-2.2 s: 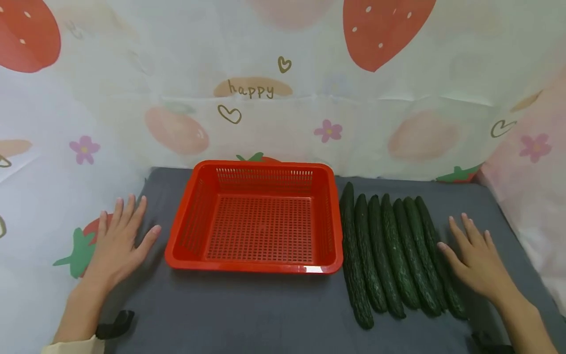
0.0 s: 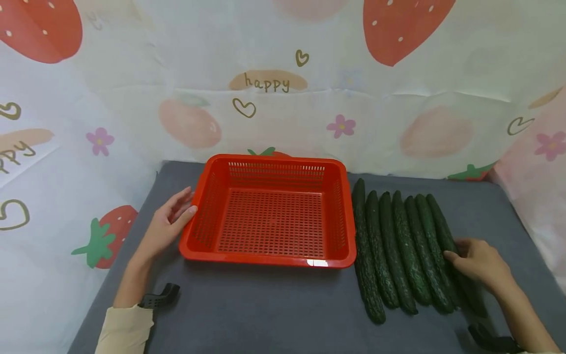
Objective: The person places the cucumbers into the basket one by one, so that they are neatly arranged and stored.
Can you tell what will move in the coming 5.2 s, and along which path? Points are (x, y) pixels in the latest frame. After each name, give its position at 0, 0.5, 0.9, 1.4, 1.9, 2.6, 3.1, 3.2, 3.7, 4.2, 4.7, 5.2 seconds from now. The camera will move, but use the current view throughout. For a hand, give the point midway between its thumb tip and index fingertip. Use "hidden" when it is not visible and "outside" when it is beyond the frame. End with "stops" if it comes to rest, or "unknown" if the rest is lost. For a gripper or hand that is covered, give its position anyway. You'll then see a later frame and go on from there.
long slender dark green cucumber: (452, 255) (449, 243) (424, 231) (384, 215) (353, 198) (300, 199) (282, 212) (279, 214) (266, 228) (275, 249) stops
right hand: (435, 242) (435, 233) (408, 221) (374, 213) (347, 201) (303, 202) (286, 213) (284, 214) (273, 224) (280, 220) (293, 218) (321, 215)

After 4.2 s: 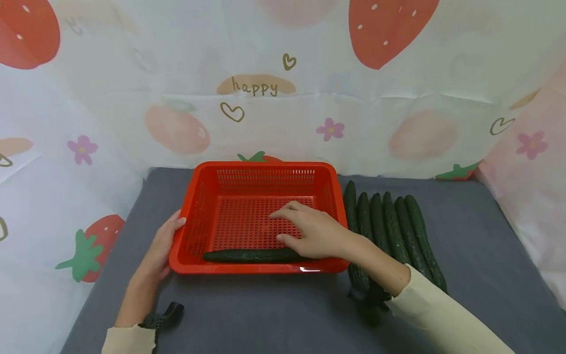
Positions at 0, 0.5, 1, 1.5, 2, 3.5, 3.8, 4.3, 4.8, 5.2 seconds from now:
right hand: (272, 225) (285, 222) (313, 218) (337, 214) (358, 209) (409, 225) (410, 228) (412, 231) stops

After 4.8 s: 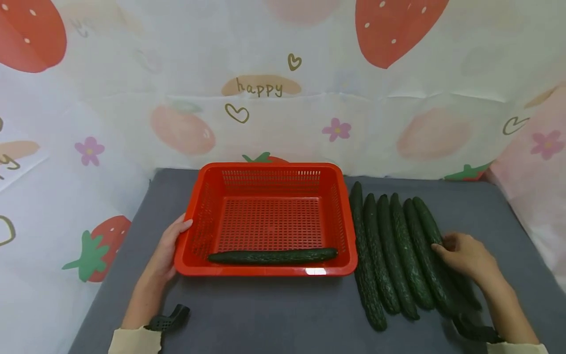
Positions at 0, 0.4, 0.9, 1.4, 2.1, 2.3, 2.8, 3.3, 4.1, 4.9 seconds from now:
smooth dark green cucumber: (441, 253) (442, 253) (439, 242) (409, 228) (362, 211) (350, 206) (328, 202) (301, 200) (275, 242) (275, 242)
right hand: (425, 236) (425, 236) (422, 228) (393, 216) (353, 208) (341, 205) (320, 203) (298, 200) (270, 216) (295, 212)

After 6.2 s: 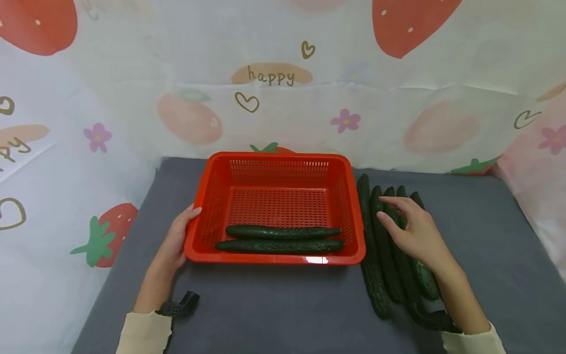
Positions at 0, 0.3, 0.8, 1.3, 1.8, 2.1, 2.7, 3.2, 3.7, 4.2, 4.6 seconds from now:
slightly curved dark green cucumber: (431, 250) (431, 250) (431, 250) (431, 250) (432, 249) (432, 249) (435, 250) (440, 246) (446, 227) (425, 211) (376, 206)
right hand: (368, 205) (385, 210) (402, 214) (414, 221) (417, 230) (417, 234) (422, 238) (429, 235) (433, 221) (411, 212) (370, 209)

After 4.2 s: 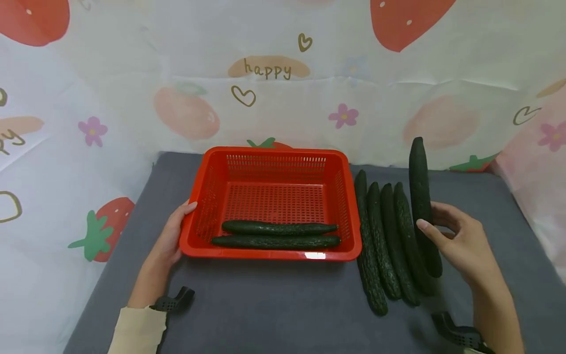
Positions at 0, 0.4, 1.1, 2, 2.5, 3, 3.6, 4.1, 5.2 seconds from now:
slightly curved dark green cucumber: (422, 208) (372, 203) (324, 186) (278, 190) (272, 211) stops
right hand: (408, 209) (367, 206) (326, 193) (284, 195) (282, 189) (293, 192) (311, 193) (332, 193) (375, 207)

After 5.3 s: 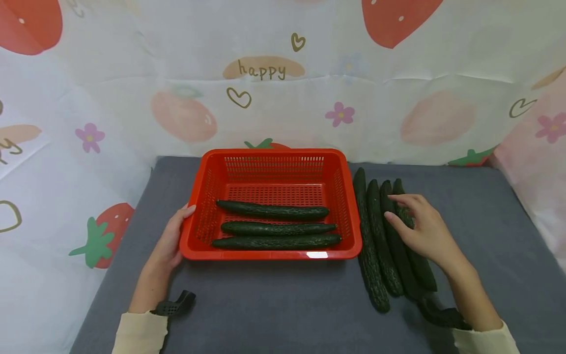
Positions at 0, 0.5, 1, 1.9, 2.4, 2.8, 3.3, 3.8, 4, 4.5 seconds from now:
thick bumpy green cucumber: (409, 237) (409, 237) (409, 237) (413, 236) (415, 236) (416, 237) (420, 230) (406, 214) (397, 205) (383, 191)
right hand: (377, 205) (393, 208) (396, 218) (403, 230) (401, 231) (405, 232) (407, 227) (395, 215) (389, 210) (378, 201)

